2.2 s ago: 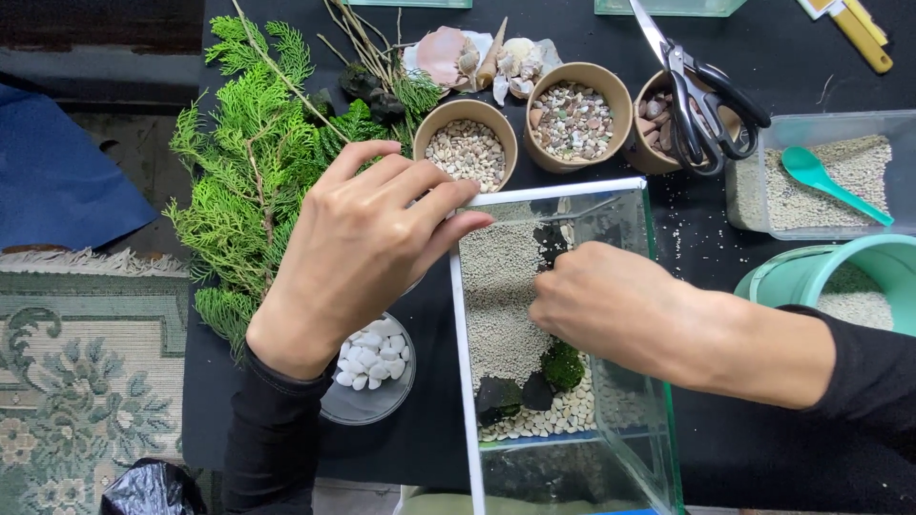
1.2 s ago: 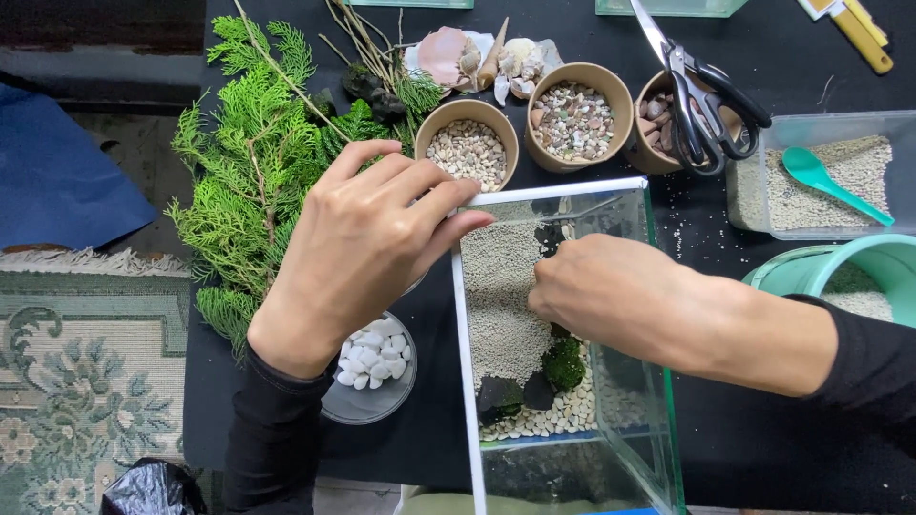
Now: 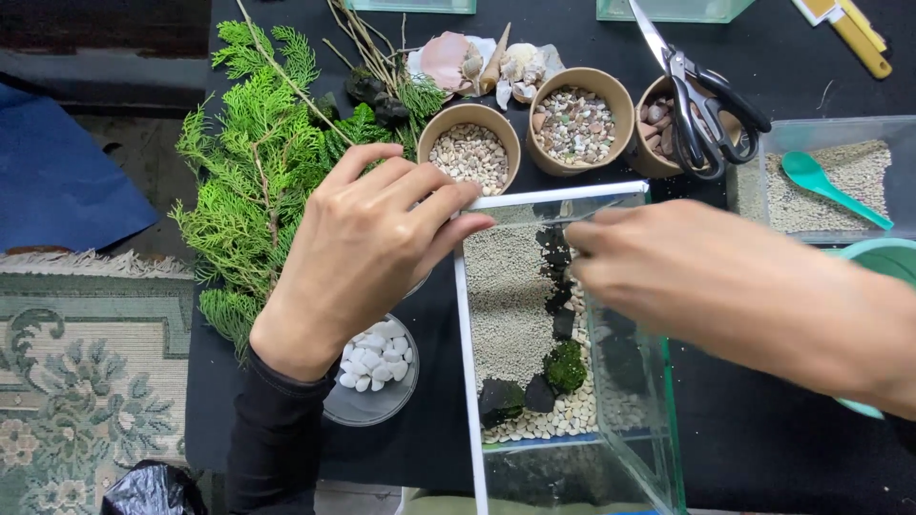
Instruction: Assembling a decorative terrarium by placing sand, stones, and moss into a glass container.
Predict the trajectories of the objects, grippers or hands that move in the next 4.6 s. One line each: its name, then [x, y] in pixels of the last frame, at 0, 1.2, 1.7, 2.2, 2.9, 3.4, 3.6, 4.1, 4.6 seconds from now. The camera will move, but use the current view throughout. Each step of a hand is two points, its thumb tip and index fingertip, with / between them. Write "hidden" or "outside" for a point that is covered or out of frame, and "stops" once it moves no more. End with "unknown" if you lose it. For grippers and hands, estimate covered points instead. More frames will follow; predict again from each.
glass terrarium tank with white rim: [568, 360] [547, 363] [538, 352] [544, 350] [546, 341] stops
metal tweezers: [575, 217] [673, 382] [656, 408] [681, 396] [758, 287] [742, 242] [747, 248] [802, 241] [615, 103]
left hand: [492, 220]/[473, 192] [513, 183]/[503, 189] [544, 160]/[550, 182] [588, 187]/[569, 173] [535, 245]/[521, 182] [515, 294]/[454, 294] [502, 270]/[460, 296] [506, 264]/[446, 267] [423, 186]/[411, 171]
right hand: [627, 294]/[624, 289] [656, 385]/[696, 279] [630, 413]/[677, 327] [671, 406]/[691, 318] [734, 279]/[752, 241] [706, 237]/[696, 214] [699, 241]/[694, 227] [772, 253]/[792, 172] [644, 131]/[643, 70]

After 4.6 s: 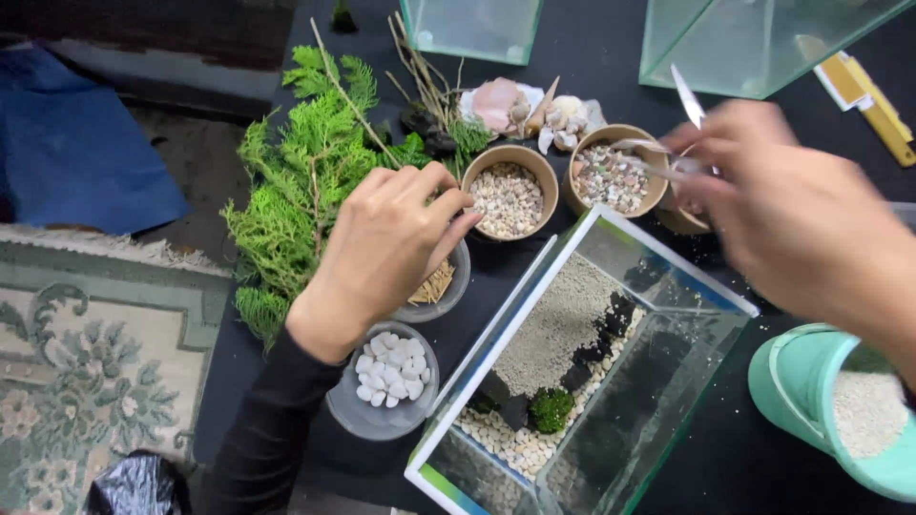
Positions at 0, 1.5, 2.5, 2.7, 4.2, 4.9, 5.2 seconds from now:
left hand: [472, 216]/[462, 201] [468, 235]/[472, 215] [475, 242]/[481, 208] stops
right hand: [688, 192]/[690, 137] [518, 129]/[520, 139] [647, 317]/[662, 351] [636, 310]/[658, 348] [636, 313]/[655, 336] [627, 314]/[647, 335] [625, 317]/[641, 335]

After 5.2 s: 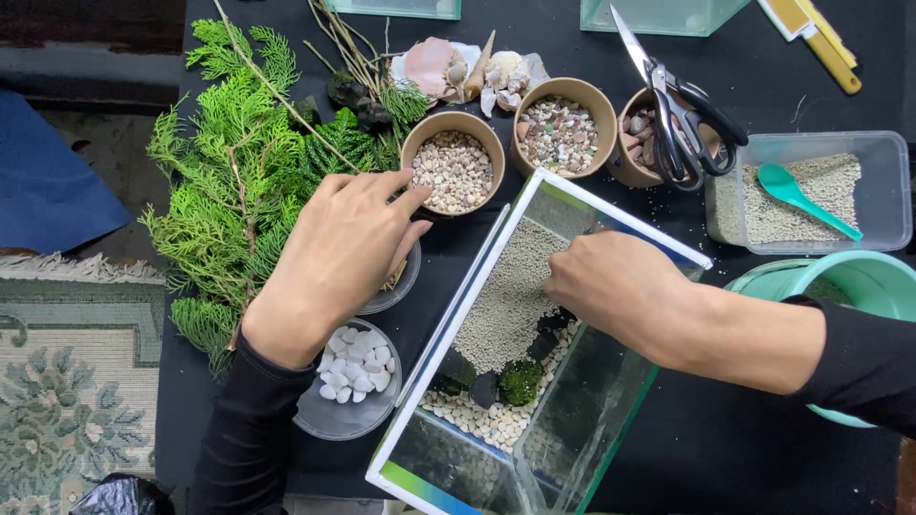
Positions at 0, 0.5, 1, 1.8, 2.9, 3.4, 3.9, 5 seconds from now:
metal tweezers: hidden hidden [728, 273] [530, 114] hidden hidden hidden hidden
left hand: [425, 227]/[424, 190] [438, 226]/[443, 187] [476, 235]/[481, 204] [497, 314]/[496, 237] [490, 294]/[497, 240] stops
right hand: [586, 283]/[604, 299] [701, 308]/[652, 281] [730, 292]/[706, 246] [530, 134]/[486, 100] [449, 116]/[455, 129] [435, 138]/[441, 156] [448, 135]/[456, 149] [447, 133]/[444, 145]

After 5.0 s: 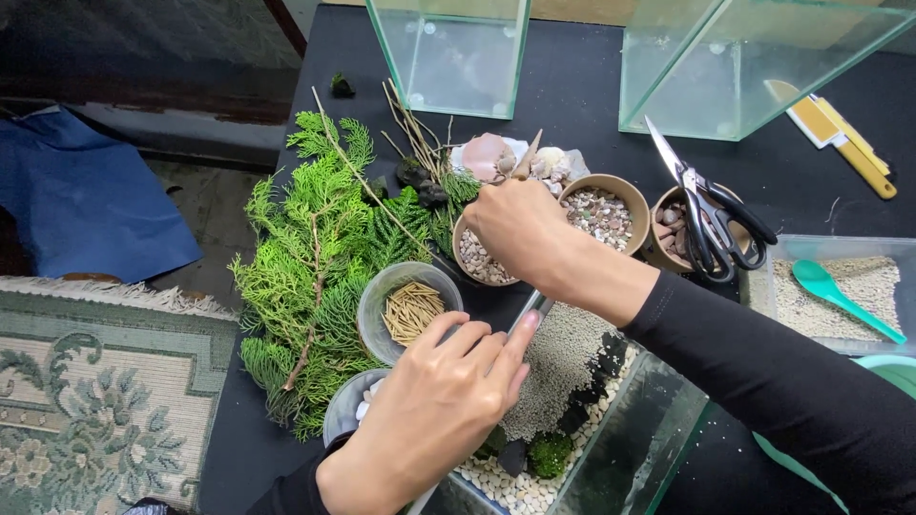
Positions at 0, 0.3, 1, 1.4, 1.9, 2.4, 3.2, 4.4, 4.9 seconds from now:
right hand: [494, 215]/[490, 224] [497, 219]/[487, 228] [616, 230]/[598, 238] [654, 430]/[672, 449] [567, 418]/[605, 433] [567, 419]/[589, 424] [566, 422]/[592, 425] [562, 418]/[584, 422] [653, 413]/[643, 423]

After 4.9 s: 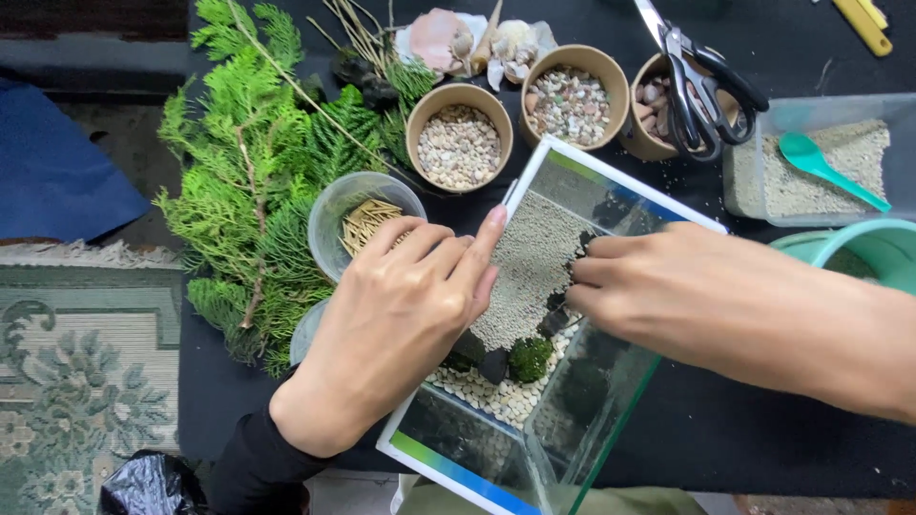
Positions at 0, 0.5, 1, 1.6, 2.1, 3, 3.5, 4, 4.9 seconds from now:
metal tweezers: hidden [698, 286] [526, 88] [465, 120] [465, 111] [672, 252] hidden hidden hidden
left hand: [492, 269]/[504, 212] [490, 266]/[502, 213] [484, 262]/[499, 211] [460, 263]/[497, 211] [489, 262]/[498, 208] [488, 268]/[500, 210] [485, 260]/[503, 206] stops
right hand: [633, 307]/[623, 318] [726, 297]/[679, 260] [521, 108]/[507, 81] [474, 110]/[484, 112] [477, 105]/[476, 107] [721, 261]/[649, 253] [666, 275]/[664, 280] [680, 266]/[673, 261] [590, 247]/[604, 268]

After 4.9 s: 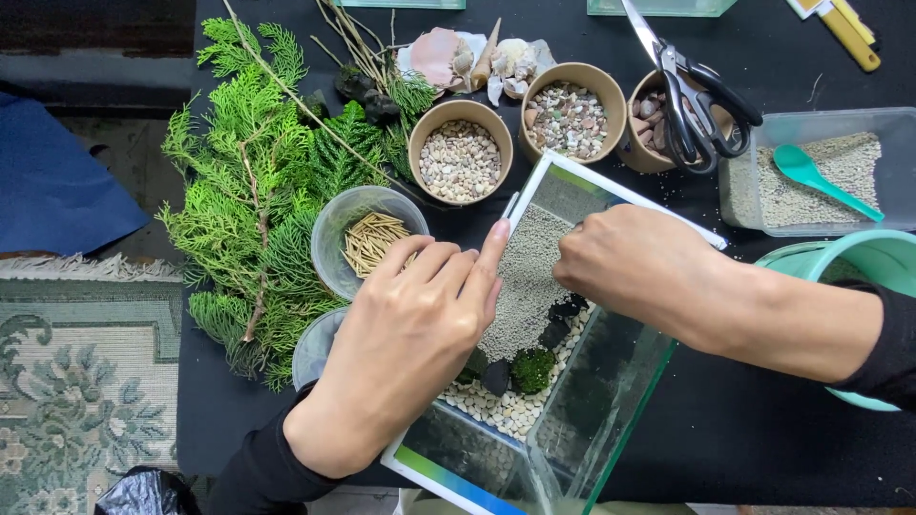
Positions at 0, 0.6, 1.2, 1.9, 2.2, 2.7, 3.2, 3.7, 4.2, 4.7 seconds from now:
metal tweezers: hidden hidden hidden hidden hidden hidden hidden hidden [748, 309] [705, 322]
right hand: [591, 260]/[604, 281] [594, 263]/[609, 278] [615, 267]/[625, 281] [614, 272]/[621, 281] [608, 260]/[614, 272] [594, 259]/[607, 274] [614, 262]/[607, 271] [702, 274]/[665, 268] [750, 322]/[759, 285] [695, 320]/[709, 305]

